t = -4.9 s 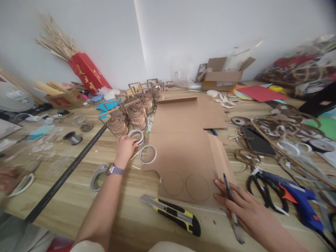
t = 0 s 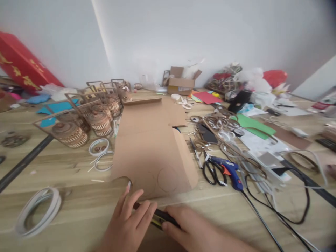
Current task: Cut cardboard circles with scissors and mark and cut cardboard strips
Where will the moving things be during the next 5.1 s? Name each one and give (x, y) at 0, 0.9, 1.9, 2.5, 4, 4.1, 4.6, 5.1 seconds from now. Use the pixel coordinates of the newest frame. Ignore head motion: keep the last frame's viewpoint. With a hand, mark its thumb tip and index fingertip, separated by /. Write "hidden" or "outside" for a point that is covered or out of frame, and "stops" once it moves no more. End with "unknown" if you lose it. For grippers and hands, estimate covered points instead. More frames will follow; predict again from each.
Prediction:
black-handled scissors: (212, 168) (212, 168) (228, 177) (160, 185) (166, 180) (166, 179) (160, 189) (157, 196)
yellow and black utility knife: (156, 217) (191, 137) stops
left hand: (140, 211)/(157, 204) (130, 190)/(129, 181) (130, 190)/(130, 186) (155, 191)/(159, 201) (151, 196)/(157, 210) (159, 204)/(161, 220) (159, 213)/(160, 235) (125, 210)/(128, 228)
right hand: (162, 225)/(166, 231) (196, 136)/(196, 140) (225, 179)/(227, 177) (175, 178)/(165, 182) (168, 172)/(168, 191) (169, 170)/(169, 189) (160, 181)/(163, 201) (162, 197)/(169, 222)

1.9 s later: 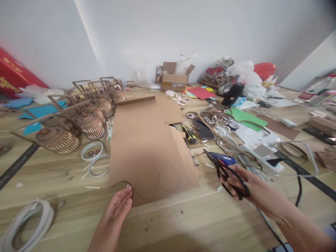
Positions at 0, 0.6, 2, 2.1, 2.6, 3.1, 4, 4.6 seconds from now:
black-handled scissors: (227, 174) (159, 190) (165, 185) (164, 184) (160, 195) (156, 203) (159, 215) (168, 200)
left hand: (128, 197)/(129, 191) (154, 196)/(159, 205) (150, 204)/(157, 216) (159, 213)/(162, 226) (159, 222)/(162, 242) (123, 223)/(128, 239) (158, 224)/(160, 235) (164, 200)/(155, 208)
right hand: (223, 176)/(225, 173) (174, 182)/(164, 185) (167, 176)/(167, 195) (167, 174)/(168, 193) (159, 188)/(162, 207) (161, 204)/(170, 227) (162, 211)/(169, 232) (174, 212)/(156, 195)

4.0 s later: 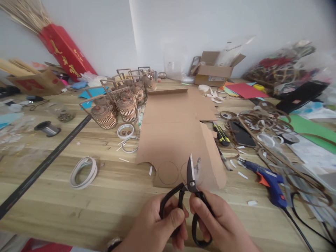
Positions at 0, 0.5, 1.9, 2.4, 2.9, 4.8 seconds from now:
black-handled scissors: (188, 200) (197, 190) hidden hidden (213, 208) (216, 208)
left hand: (187, 206)/(184, 218) (192, 189)/(179, 194) (175, 169)/(170, 169) (181, 171)/(177, 169) (183, 173)/(179, 171) (195, 170)/(191, 168)
right hand: (192, 197)/(192, 219) (202, 204)/(181, 183) unknown

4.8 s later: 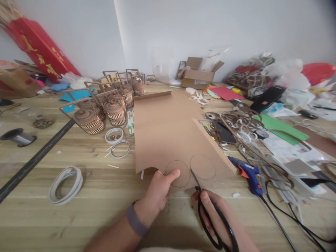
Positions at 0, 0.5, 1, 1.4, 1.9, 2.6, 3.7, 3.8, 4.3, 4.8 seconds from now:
black-handled scissors: (206, 205) (208, 203) (206, 203) (206, 199) (206, 198) (205, 197) (204, 195) (204, 195) (202, 202) (264, 210)
right hand: (200, 188)/(192, 205) (198, 187)/(195, 203) (204, 187)/(192, 202) (204, 183)/(200, 209) (206, 183)/(198, 206) (201, 177)/(202, 213) (200, 174)/(200, 209) (200, 174)/(200, 209) (203, 182)/(192, 215) (238, 207)/(226, 199)

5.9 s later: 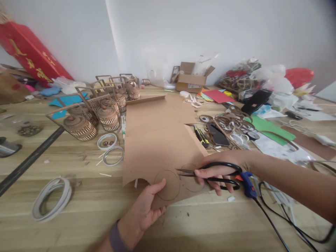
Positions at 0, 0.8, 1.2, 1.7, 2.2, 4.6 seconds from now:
brown cardboard sheet with drawn circles: (158, 144) (157, 144) (156, 144) (155, 144) (153, 142) (150, 145)
black-handled scissors: (210, 176) (199, 175) (198, 177) (197, 180) (192, 173) (179, 168)
left hand: (166, 180)/(170, 178) (165, 181)/(170, 177) (167, 182)/(170, 178) (165, 177)/(163, 172) (164, 177)/(163, 170) (153, 184)/(157, 183)
right hand: (191, 174)/(202, 186) (173, 159)/(191, 183) (176, 166)/(192, 185) (177, 175)/(189, 187) (171, 168)/(185, 182) (157, 176)/(175, 180)

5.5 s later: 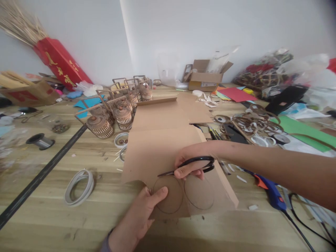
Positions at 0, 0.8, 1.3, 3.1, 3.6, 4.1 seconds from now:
brown cardboard sheet with drawn circles: (164, 146) (161, 143) (158, 137) (157, 139) (157, 140) (160, 141)
black-handled scissors: (189, 168) (173, 172) (174, 164) (159, 155) (153, 157) (153, 167)
left hand: (170, 185)/(171, 175) (150, 187)/(153, 182) (151, 200)/(150, 184) (147, 199)/(143, 185) (148, 206)/(143, 187) (144, 194)/(143, 185)
right hand: (171, 178)/(187, 180) (154, 180)/(169, 181) (155, 173)/(171, 173) (141, 173)/(159, 169) (134, 179)/(156, 169) (143, 186)/(155, 174)

